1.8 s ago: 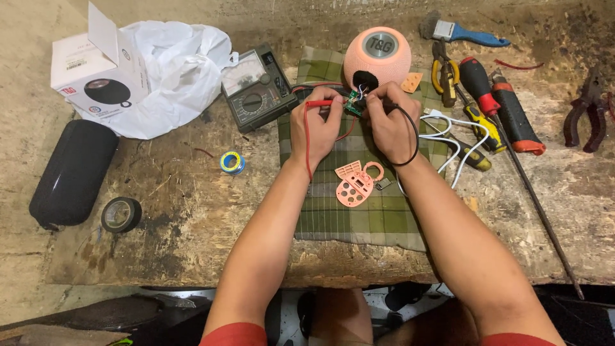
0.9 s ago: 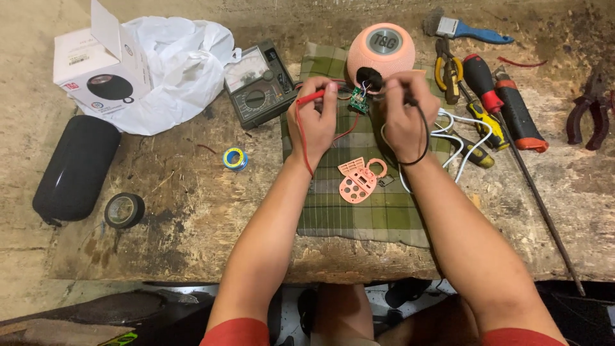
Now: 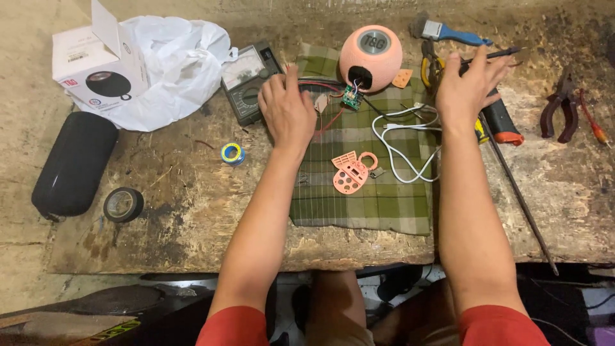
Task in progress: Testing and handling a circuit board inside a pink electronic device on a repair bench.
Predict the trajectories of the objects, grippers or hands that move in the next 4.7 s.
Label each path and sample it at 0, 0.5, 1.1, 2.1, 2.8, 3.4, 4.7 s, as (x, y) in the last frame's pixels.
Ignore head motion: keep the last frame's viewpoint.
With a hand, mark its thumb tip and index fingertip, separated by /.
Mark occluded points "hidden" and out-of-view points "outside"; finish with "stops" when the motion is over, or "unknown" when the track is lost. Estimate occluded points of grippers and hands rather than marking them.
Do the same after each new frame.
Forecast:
pink round speaker: (371, 59) (371, 59) (378, 60) (337, 77) (335, 78) (331, 72) (340, 85)
small green circuit board: (352, 98) (352, 98) (381, 97) (362, 86) (358, 83) (343, 94) (349, 87)
black multimeter probe: (495, 55) (484, 63) (472, 73) stops
left hand: (303, 93)/(296, 69) (314, 84)/(312, 60) (326, 82)/(327, 64) (338, 82)/(311, 63) (332, 80)/(309, 63) (319, 84)/(306, 58) (331, 76)/(320, 63)
right hand: (455, 54)/(486, 45) (424, 53)/(442, 27) (394, 62)/(413, 41) (376, 73)/(376, 85) (374, 78)/(368, 74) (349, 100)/(355, 85) (364, 83)/(360, 76)

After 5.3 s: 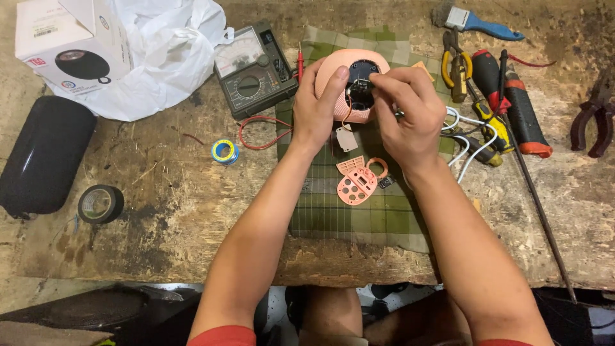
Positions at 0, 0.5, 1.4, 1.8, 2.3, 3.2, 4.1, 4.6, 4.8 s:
right hand: (380, 84)/(374, 77) (379, 84)/(373, 78) (389, 84)/(377, 79) (391, 85)/(377, 80) (379, 86)/(378, 80) (380, 80)/(375, 71) (375, 83)/(390, 54) (374, 86)/(374, 75) (379, 88)/(372, 78)

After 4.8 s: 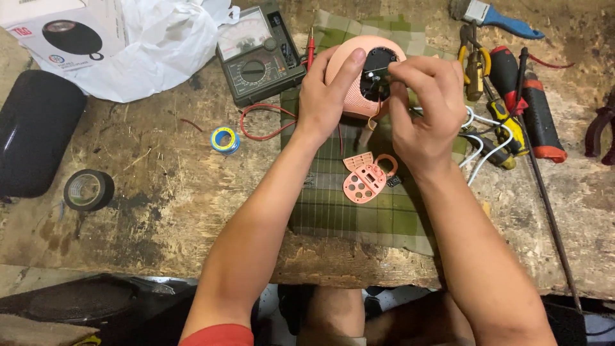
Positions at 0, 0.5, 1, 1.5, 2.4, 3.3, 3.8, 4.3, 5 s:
left hand: (357, 55)/(351, 52) (360, 55)/(356, 53) (361, 54)/(358, 54) (363, 59)/(354, 53) (370, 71)/(354, 52) (363, 61)/(359, 54) stops
right hand: (400, 78)/(395, 67) (402, 79)/(380, 70) (399, 77)/(381, 67) (400, 73)/(397, 57) (398, 72)/(395, 57) (402, 69)/(397, 62) (402, 72)/(396, 62) (401, 75)/(395, 65) (403, 73)/(395, 67)

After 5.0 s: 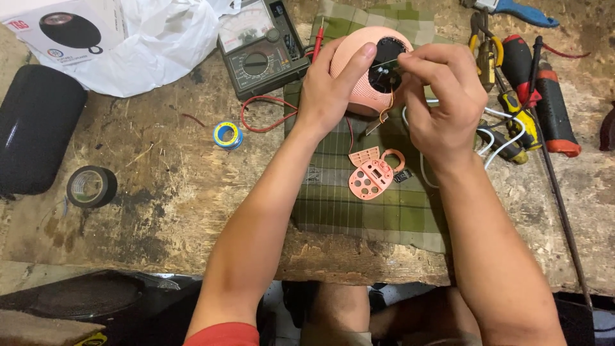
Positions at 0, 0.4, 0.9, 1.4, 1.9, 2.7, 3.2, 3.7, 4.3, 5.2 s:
pink round speaker: (372, 68) (372, 70) (373, 70) (373, 70) (364, 55) (372, 54) (369, 53) (366, 56) (365, 54) (363, 50)
small green circuit board: (385, 66) (386, 68) (385, 70) (383, 73) (373, 106) (416, 56) (399, 75) (379, 83) (376, 87) (375, 97)
left hand: (367, 49)/(358, 42) (370, 51)/(357, 41) (371, 52)/(361, 44) (369, 51)/(360, 41) (350, 42)/(339, 31) (377, 58)/(340, 27) (369, 54)/(337, 29) (366, 61)/(337, 31) (369, 64)/(336, 29) (365, 56)/(334, 28)
right hand: (413, 65)/(404, 59) (411, 64)/(399, 59) (409, 67)/(395, 63) (400, 69)/(392, 66) (411, 95)/(399, 62) (417, 61)/(410, 58) (402, 75)/(396, 64) (384, 84)/(381, 74) (381, 89)/(379, 76) (384, 84)/(386, 55)

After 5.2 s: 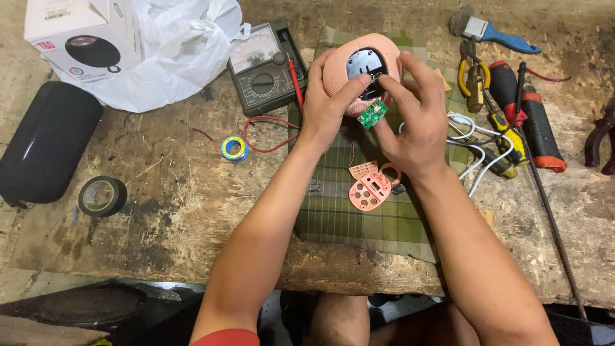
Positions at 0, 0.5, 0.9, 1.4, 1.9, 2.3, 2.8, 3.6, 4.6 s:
small green circuit board: (373, 114) (374, 109) (368, 110) (362, 107) (380, 107) (383, 111) (377, 97) (397, 96) (378, 103)
left hand: (364, 79)/(336, 53) (361, 76)/(333, 57) (361, 76)/(332, 58) (353, 75)/(328, 60) (367, 82)/(334, 61) (364, 82)/(332, 62) (362, 82)/(328, 61) (360, 79)/(325, 56) (359, 78)/(321, 53)
right hand: (381, 103)/(383, 78) (384, 107)/(388, 74) (413, 86)/(412, 77) (371, 165)/(371, 151) (379, 110)/(383, 113) (389, 99)/(393, 110) (384, 104)/(389, 100) (408, 86)/(412, 81) (375, 157)/(375, 151)

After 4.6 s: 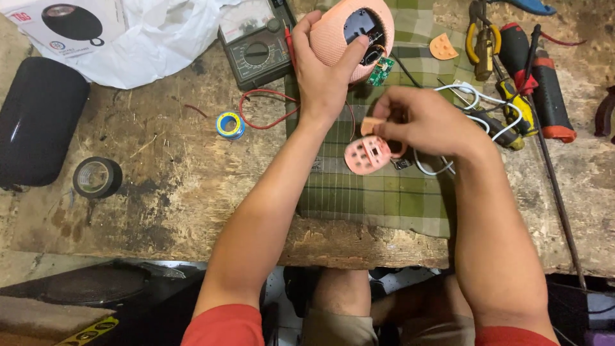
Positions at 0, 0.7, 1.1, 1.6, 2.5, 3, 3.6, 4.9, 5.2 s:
pink round speaker: (352, 38) (344, 28) (286, 11) (342, 24) (263, 10) (346, 31) (349, 33) (355, 39) (356, 39)
small green circuit board: (381, 71) (371, 56) (254, 23) (361, 61) (247, 22) (364, 68) (362, 71) (364, 77) (364, 79)
pink control panel cover with ring: (370, 151) (426, 48) (489, 3) (369, 80) (383, 68) hidden hidden hidden hidden
left hand: (361, 44)/(319, 17) (340, 31)/(309, 18) (237, 8)/outside (342, 30)/(309, 14) (225, 8)/outside (345, 38)/(313, 19) (351, 38)/(316, 16) (360, 40)/(323, 20) (360, 41)/(325, 21)
right hand: (378, 131)/(377, 124) (443, 37)/(456, 28) (513, 10)/(506, 23) (432, 59)/(438, 52) (394, 59)/(397, 37) (395, 55)/(398, 45) (370, 75)/(379, 57) (379, 78)/(385, 69) (366, 84)/(377, 60)

